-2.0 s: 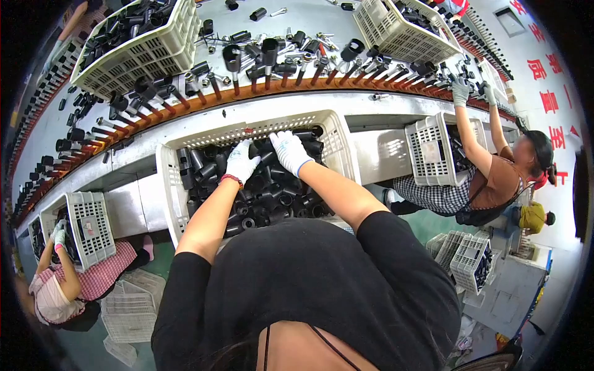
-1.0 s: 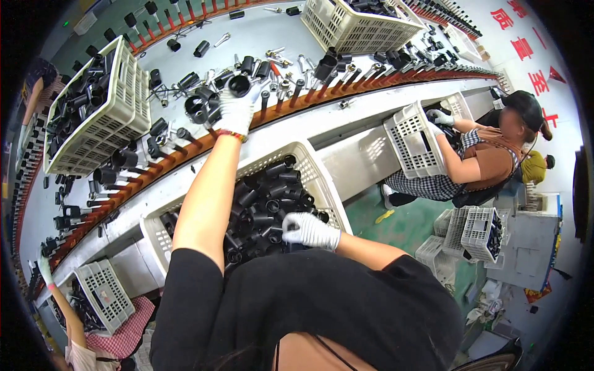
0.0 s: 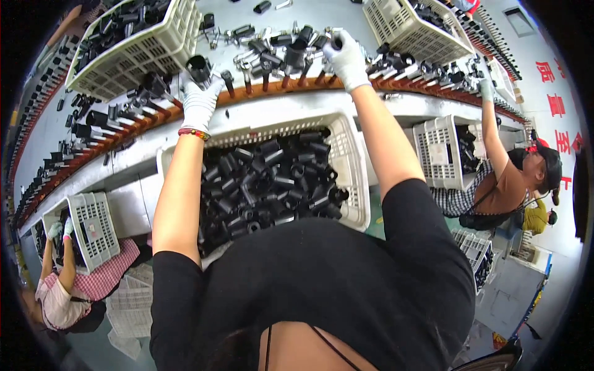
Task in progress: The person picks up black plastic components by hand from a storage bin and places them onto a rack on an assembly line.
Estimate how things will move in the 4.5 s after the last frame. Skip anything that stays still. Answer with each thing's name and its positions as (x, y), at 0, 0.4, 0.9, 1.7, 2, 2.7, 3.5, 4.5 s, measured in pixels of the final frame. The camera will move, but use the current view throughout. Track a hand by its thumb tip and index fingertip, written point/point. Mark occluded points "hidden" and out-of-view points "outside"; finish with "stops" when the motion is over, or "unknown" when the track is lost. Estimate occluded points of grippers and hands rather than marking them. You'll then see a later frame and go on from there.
black plastic component: (198, 69) (153, 86) hidden hidden hidden hidden hidden hidden
black plastic component: (336, 43) (290, 48) (290, 48) (290, 48) (290, 48) hidden hidden hidden
black plastic component: hidden hidden hidden (323, 39) (297, 45) (297, 45) hidden hidden
black plastic component: hidden hidden hidden (230, 165) (217, 166) (247, 149) (261, 56) hidden
black plastic component: hidden hidden hidden hidden hidden (291, 170) (362, 101) hidden
left hand: (219, 80)/(197, 66) (267, 172)/(266, 156) (259, 181)/(264, 165) (248, 172)/(240, 157) (235, 167)/(228, 157) (258, 145)/(258, 141) (277, 62)/(267, 49) (275, 162)/(283, 152)
right hand: (325, 45)/(330, 40) (278, 136)/(274, 120) (304, 149)/(306, 148) (317, 38)/(326, 36) (280, 144)/(279, 135) (294, 181)/(293, 164) (366, 93)/(367, 94) (307, 160)/(309, 162)

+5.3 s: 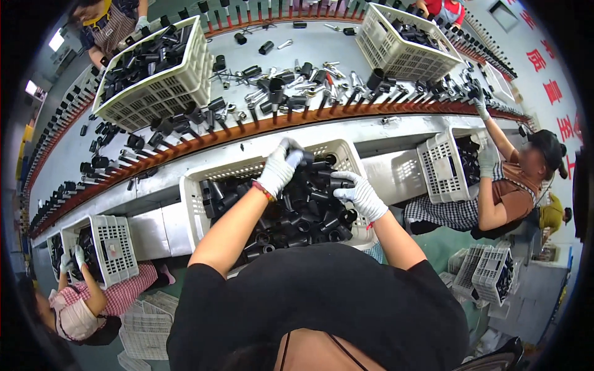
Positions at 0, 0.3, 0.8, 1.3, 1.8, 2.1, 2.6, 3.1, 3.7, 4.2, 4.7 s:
black plastic component: (297, 155) (270, 88) (231, 94) (197, 116) (211, 105) hidden hidden hidden hidden hidden hidden
black plastic component: (342, 183) (343, 184) (335, 176) (324, 168) (307, 79) (264, 90) hidden hidden hidden hidden hidden
black plastic component: hidden hidden hidden hidden hidden hidden hidden (243, 177) (195, 108) hidden hidden
black plastic component: hidden hidden hidden hidden hidden hidden hidden hidden (316, 188) (304, 74) (235, 82)
left hand: (302, 153)/(299, 149) (286, 92)/(271, 85) (246, 91)/(236, 83) (213, 113)/(205, 110) (233, 203)/(230, 191) (253, 220)/(246, 206) (236, 221)/(236, 220) (253, 188)/(245, 167) (202, 108)/(193, 108) (191, 138)/(185, 126) (271, 207)/(268, 191)
right hand: (335, 189)/(331, 176) (344, 177)/(339, 169) (331, 174)/(328, 168) (319, 164)/(316, 161) (296, 80)/(303, 76) (263, 95)/(268, 84) (312, 231)/(307, 219) (308, 233)/(299, 214) (308, 199)/(311, 180) (298, 81)/(305, 76) (238, 103)/(231, 89)

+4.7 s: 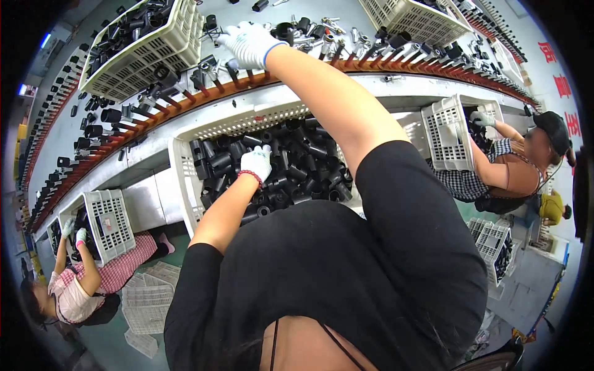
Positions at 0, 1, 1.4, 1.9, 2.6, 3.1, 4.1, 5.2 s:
black plastic component: hidden (225, 64) (191, 74) hidden hidden hidden hidden hidden
black plastic component: hidden (341, 93) (321, 37) (251, 46) hidden hidden hidden hidden
black plastic component: hidden hidden hidden hidden hidden (330, 136) (248, 44) hidden
left hand: (268, 166)/(265, 150) (253, 56)/(246, 51) (227, 102)/(219, 94) (266, 183)/(261, 169) (296, 167)/(291, 151) (299, 159)/(296, 144) (249, 135)/(249, 127) (260, 109)/(253, 92)
right hand: (231, 58)/(223, 45) (330, 99)/(334, 95) (310, 33)/(316, 31) (268, 122)/(269, 109) (306, 156)/(303, 152) (328, 133)/(329, 133) (246, 55)/(247, 41) (300, 175)/(292, 157)

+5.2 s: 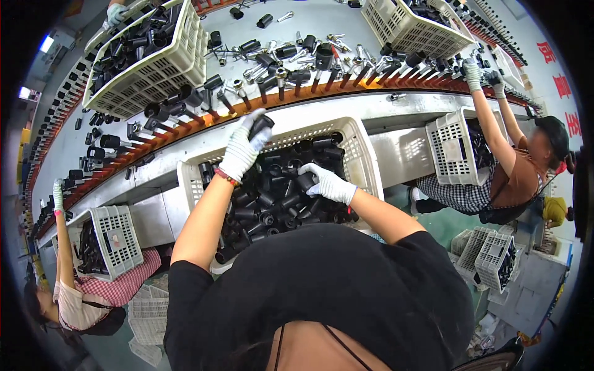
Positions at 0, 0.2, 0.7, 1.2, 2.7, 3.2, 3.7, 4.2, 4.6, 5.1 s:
black plastic component: (261, 126) (247, 83) (214, 69) (199, 87) hidden hidden hidden hidden hidden hidden
black plastic component: (306, 181) (311, 185) (361, 60) (283, 55) hidden hidden hidden hidden hidden hidden
black plastic component: hidden hidden hidden hidden (249, 82) (201, 84) (202, 82) hidden hidden hidden
black plastic component: hidden hidden hidden hidden (364, 109) (332, 48) (284, 61) (284, 61) hidden hidden
black plastic component: hidden hidden hidden hidden hidden hidden hidden (295, 167) (303, 88) (268, 59)
black plastic component: hidden hidden hidden hidden hidden hidden hidden (328, 154) (357, 136) (403, 65)
left hand: (269, 130)/(262, 113) (260, 84)/(249, 73) (225, 79)/(216, 71) (285, 190)/(288, 177) (276, 82)/(267, 75) (217, 80)/(206, 78) (289, 169)/(287, 153) (299, 176)/(292, 162) (318, 89)/(305, 79) (282, 64)/(265, 50)
right hand: (308, 195)/(301, 177) (308, 188)/(304, 177) (347, 55)/(357, 49) (274, 68)/(286, 45) (350, 110)/(353, 99) (318, 46)/(326, 40) (329, 150)/(330, 149) (330, 165)/(326, 156) (358, 126)/(361, 122) (394, 54)/(402, 57)

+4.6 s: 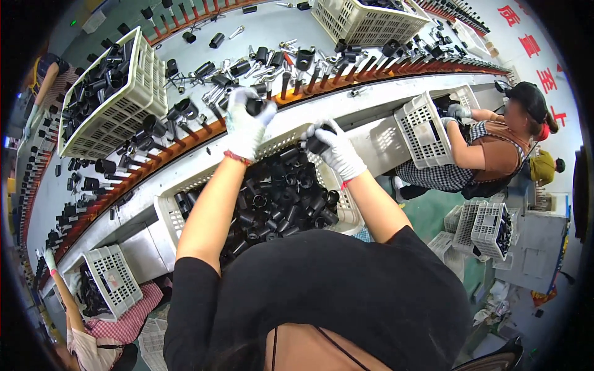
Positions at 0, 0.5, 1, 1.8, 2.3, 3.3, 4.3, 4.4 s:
black plastic component: (254, 106) (218, 82) (170, 112) hidden hidden hidden hidden hidden
black plastic component: (318, 141) (354, 59) (288, 51) (254, 67) hidden hidden hidden hidden
black plastic component: hidden hidden hidden (259, 182) (259, 66) (188, 100) hidden hidden
black plastic component: hidden hidden hidden hidden (304, 218) (308, 52) (258, 73) (258, 73)
left hand: (270, 103)/(255, 96) (233, 85)/(215, 74) (243, 158)/(229, 149) (270, 180)/(262, 177) (280, 70)/(264, 65) (271, 195)/(273, 179) (254, 180)/(250, 173) (245, 166)/(250, 164)
right hand: (317, 131)/(319, 126) (343, 50)/(352, 50) (273, 54)/(284, 46) (299, 181)/(299, 182) (303, 231)/(305, 224) (300, 49)/(309, 45) (301, 200)/(294, 194) (306, 191)/(295, 182)

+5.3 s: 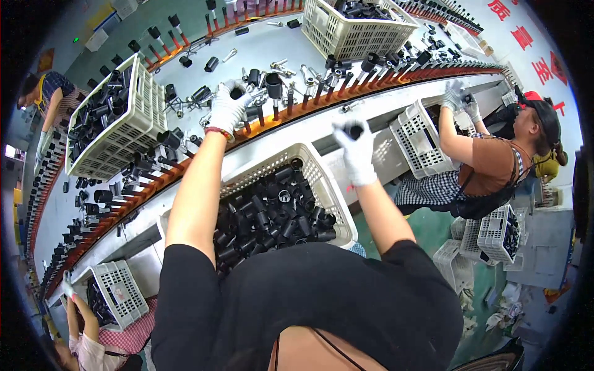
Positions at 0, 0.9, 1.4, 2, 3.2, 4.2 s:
black plastic component: (237, 92) (168, 141) (160, 136) hidden hidden hidden
black plastic component: (354, 132) (270, 83) (270, 83) hidden hidden hidden
black plastic component: hidden hidden hidden (252, 194) (195, 111) (203, 110)
black plastic component: hidden hidden hidden (318, 178) (293, 79) (243, 89)
left hand: (247, 95)/(242, 92) (178, 154)/(157, 149) (269, 259)/(270, 242) (264, 206)/(258, 191) (206, 120)/(196, 107) (247, 233)/(245, 223)
right hand: (336, 132)/(346, 125) (280, 143)/(275, 128) (321, 222)/(320, 218) (314, 176)/(307, 174) (285, 81)/(291, 74) (286, 233)/(277, 220)

